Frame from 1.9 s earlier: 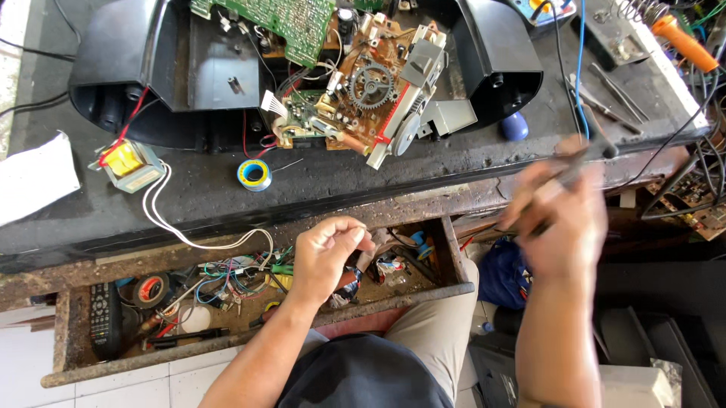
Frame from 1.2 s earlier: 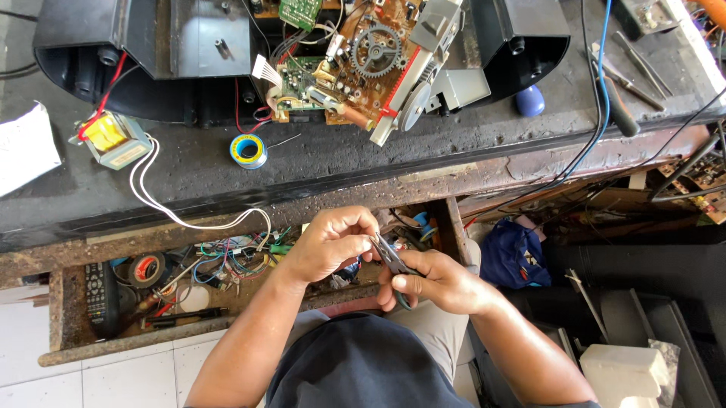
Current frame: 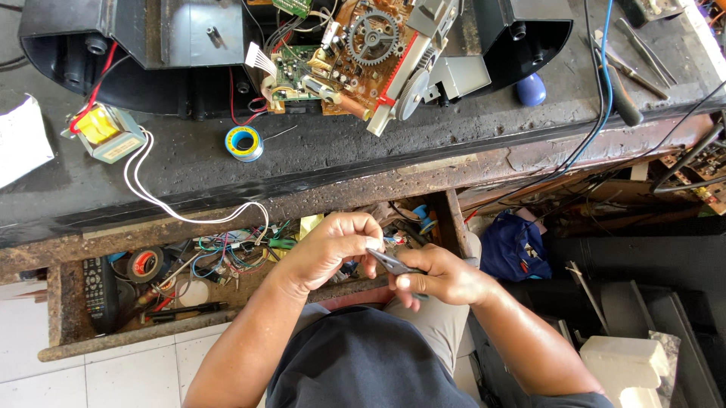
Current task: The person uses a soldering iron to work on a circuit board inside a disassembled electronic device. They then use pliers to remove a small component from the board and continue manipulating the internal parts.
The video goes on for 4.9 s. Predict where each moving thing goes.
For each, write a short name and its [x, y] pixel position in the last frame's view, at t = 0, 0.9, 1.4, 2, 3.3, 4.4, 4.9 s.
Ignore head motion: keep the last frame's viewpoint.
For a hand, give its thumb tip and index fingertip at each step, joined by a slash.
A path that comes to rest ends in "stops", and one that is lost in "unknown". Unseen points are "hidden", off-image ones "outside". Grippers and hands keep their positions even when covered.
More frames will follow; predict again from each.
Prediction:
green-handled needle-nose pliers: [395, 266] [566, 49] [556, 72] stops
brown circuit board with grey gear and red strip: [380, 48] [380, 48] [380, 48] [399, 33] [399, 55] stops
left hand: [377, 246]/[382, 250] [326, 186]/[332, 193] [321, 124]/[326, 124] [323, 85]/[331, 87] [326, 36]/[331, 45] [337, 21]/[341, 33] [340, 27]/[345, 37]
right hand: [394, 284]/[397, 299] [574, 65]/[580, 45] [432, 78]/[470, 43] [425, 47]/outside [419, 56]/[447, 26] [415, 51]/[445, 27] [418, 45]/[447, 27]

